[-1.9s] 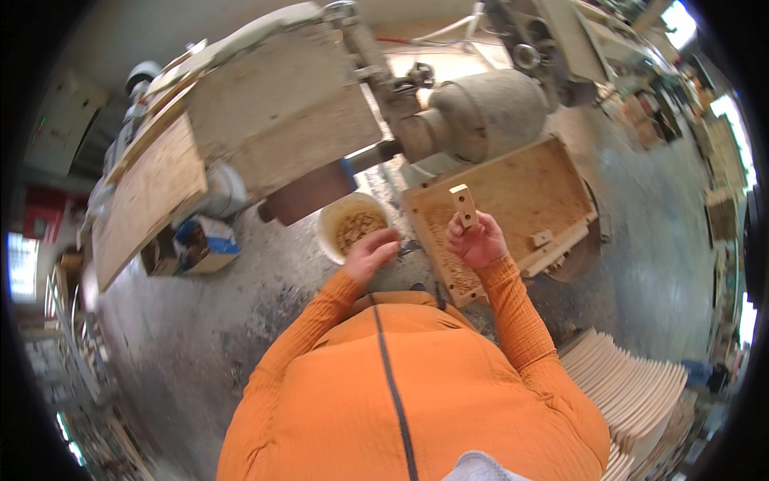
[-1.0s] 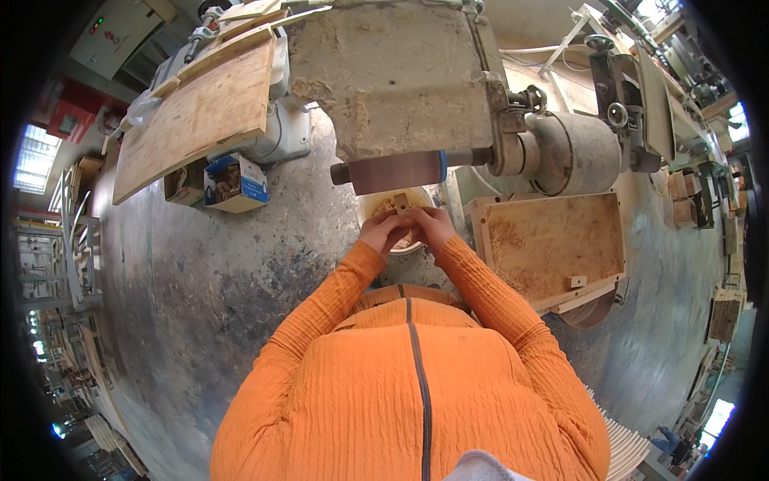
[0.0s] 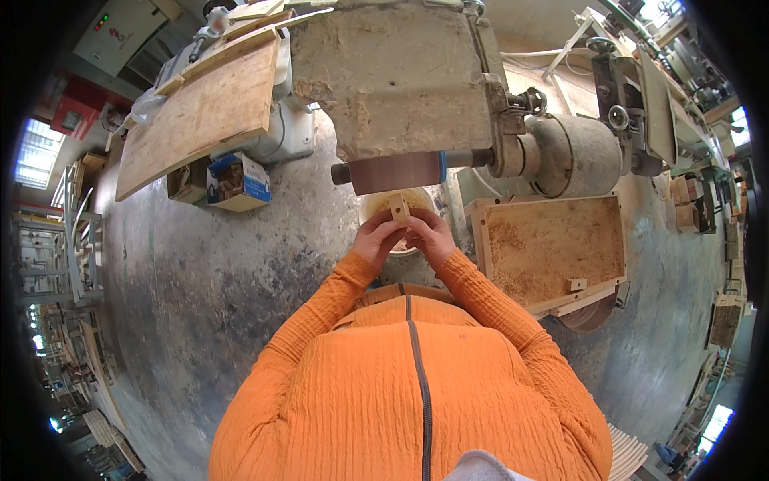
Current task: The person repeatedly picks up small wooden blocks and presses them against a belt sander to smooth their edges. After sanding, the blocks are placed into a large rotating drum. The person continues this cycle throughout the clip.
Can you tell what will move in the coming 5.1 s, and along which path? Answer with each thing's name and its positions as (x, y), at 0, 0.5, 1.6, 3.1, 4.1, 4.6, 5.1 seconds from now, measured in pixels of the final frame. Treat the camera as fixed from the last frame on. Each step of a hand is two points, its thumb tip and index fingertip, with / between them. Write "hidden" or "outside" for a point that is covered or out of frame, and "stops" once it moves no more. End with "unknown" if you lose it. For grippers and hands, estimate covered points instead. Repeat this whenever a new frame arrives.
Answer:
small wooden block with holes: (399, 210) (401, 214) (392, 202) (405, 226) (398, 204) (396, 201) (398, 208)
left hand: (395, 222)/(400, 211) (401, 230)/(395, 215) (387, 212)/(392, 210) (398, 233)/(396, 221) (395, 218)/(397, 214) (388, 207)/(396, 207) (391, 215)/(395, 210)
right hand: (409, 221)/(406, 213) (405, 224)/(405, 216) (398, 206)/(396, 212) (415, 219)/(414, 212) (402, 213)/(406, 212) (398, 214)/(399, 220) (399, 222)/(404, 216)

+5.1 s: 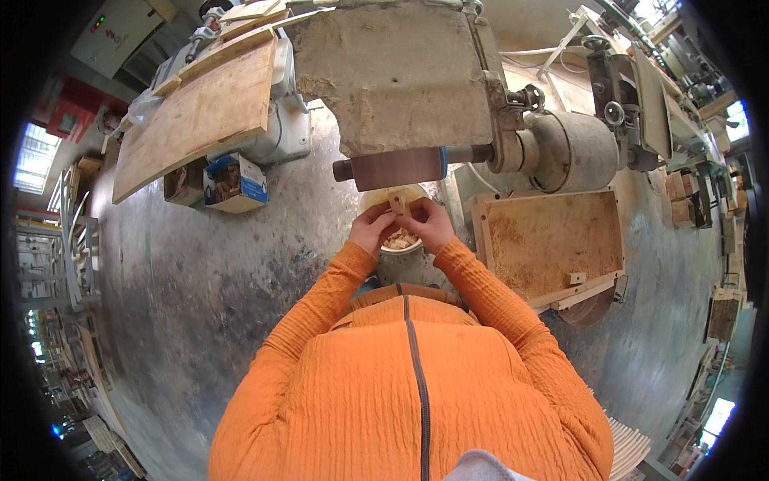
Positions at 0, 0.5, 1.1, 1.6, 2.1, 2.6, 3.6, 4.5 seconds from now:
small wooden block with holes: (577, 278) (577, 278) (577, 278) (574, 277) (503, 233) (429, 225) (407, 227) (401, 208)
left hand: (392, 212)/(396, 207) (386, 205)/(392, 201) (378, 218)/(366, 205) (397, 238)/(394, 227) (442, 244)/(443, 225) (420, 228)/(424, 222) (404, 222)/(407, 221) (397, 214)/(398, 207)
right hand: (400, 218)/(405, 212) (399, 204)/(397, 212) (487, 225)/(486, 218) (567, 283)/(576, 268) (517, 235)/(500, 222) (439, 224)/(426, 224) (415, 223)/(409, 222) (403, 222)/(407, 208)

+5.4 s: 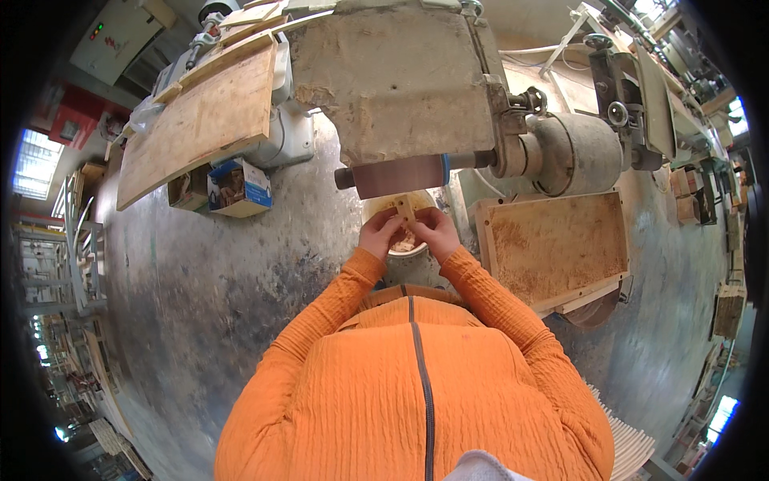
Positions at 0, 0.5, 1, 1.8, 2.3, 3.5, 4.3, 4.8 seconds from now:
small wooden block with holes: (405, 210) (401, 204) (405, 210) (409, 250) (407, 205) stops
left hand: (398, 217)/(402, 211) (398, 210)/(403, 209) (404, 218)/(405, 211) (407, 253)/(416, 232) (400, 214)/(406, 213) (395, 206)/(402, 208) (399, 212)/(403, 212) (397, 217)/(403, 212)
right hand: (411, 224)/(412, 218) (410, 210)/(406, 213) (408, 224)/(416, 215) (422, 249)/(418, 252) (412, 217)/(407, 219) (406, 209)/(406, 216) (414, 218)/(411, 219) (408, 220)/(407, 217)

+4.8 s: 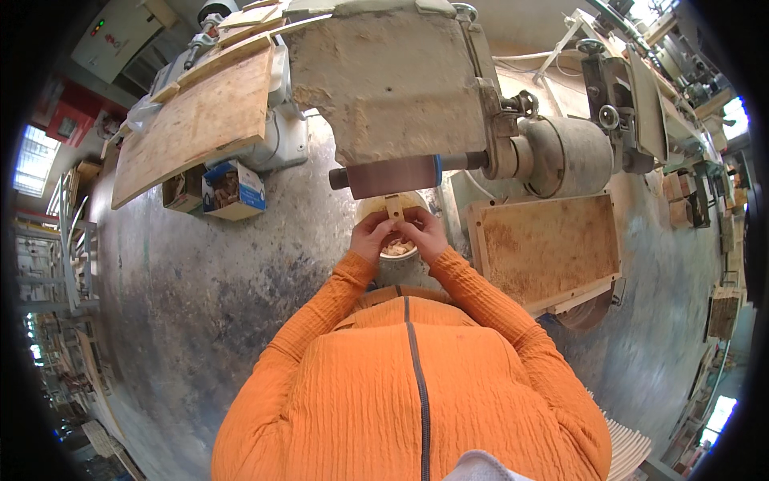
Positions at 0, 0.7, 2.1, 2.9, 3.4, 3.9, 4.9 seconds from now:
left hand: (389, 218)/(394, 213) (393, 270)/(394, 269) (527, 395)/(528, 386) (577, 349)/(570, 347) (566, 280)/(558, 281) (535, 261)/(520, 261) (546, 276)/(537, 284)
right hand: (399, 221)/(399, 218) (459, 279)/(456, 271) (546, 407)/(547, 399) (579, 381)/(573, 378) (594, 309)/(584, 311) (564, 291)/(555, 300) (553, 283)/(546, 288)

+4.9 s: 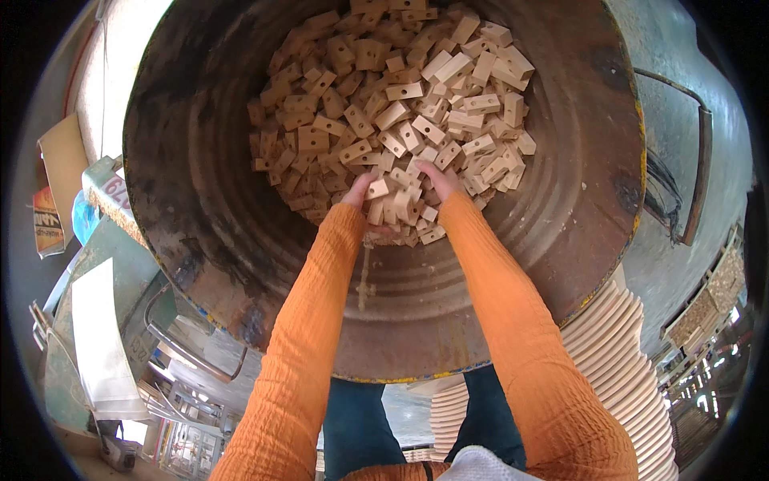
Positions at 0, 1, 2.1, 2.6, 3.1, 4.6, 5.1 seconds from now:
handful of wooden blocks: (399, 198) (497, 285) outside stops
left hand: (376, 166)/(385, 180) (481, 399)/(434, 305) outside outside/(345, 469) (360, 124)/(346, 116) (440, 214)/(408, 178) unknown
right hand: (417, 158)/(424, 158) (581, 348)/(569, 267) unknown

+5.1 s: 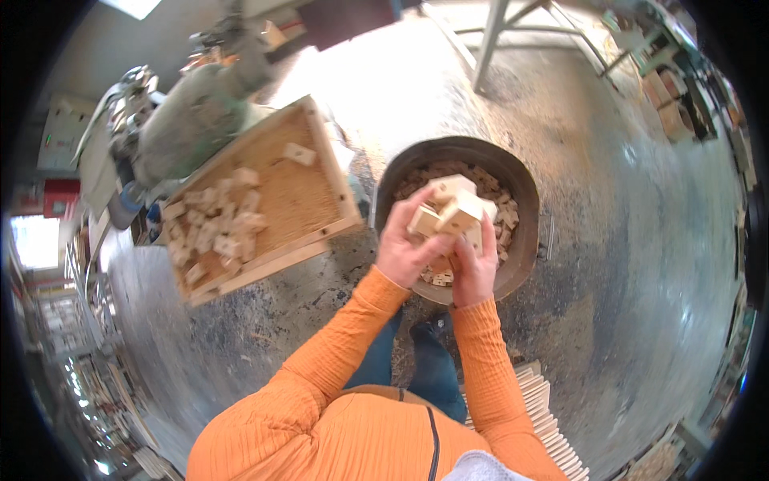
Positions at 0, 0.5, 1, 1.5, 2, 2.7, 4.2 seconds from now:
handful of wooden blocks: (452, 212) (241, 199) hidden hidden hidden hidden hidden
handful of wooden blocks: hidden hidden hidden hidden (430, 273) (431, 275) (481, 233)
left hand: (449, 239)/(431, 194) (245, 231)/(224, 215) (426, 251)/(424, 250) (408, 243)/(399, 248) (422, 249)/(417, 258) (428, 250)/(425, 261) (474, 202)/(485, 221)
right hand: (455, 239)/(472, 210) (297, 194)/(299, 167) (472, 279)/(472, 279) (444, 258)/(450, 255) (445, 257)/(449, 263) (439, 257)/(444, 264) (490, 212)/(489, 210)

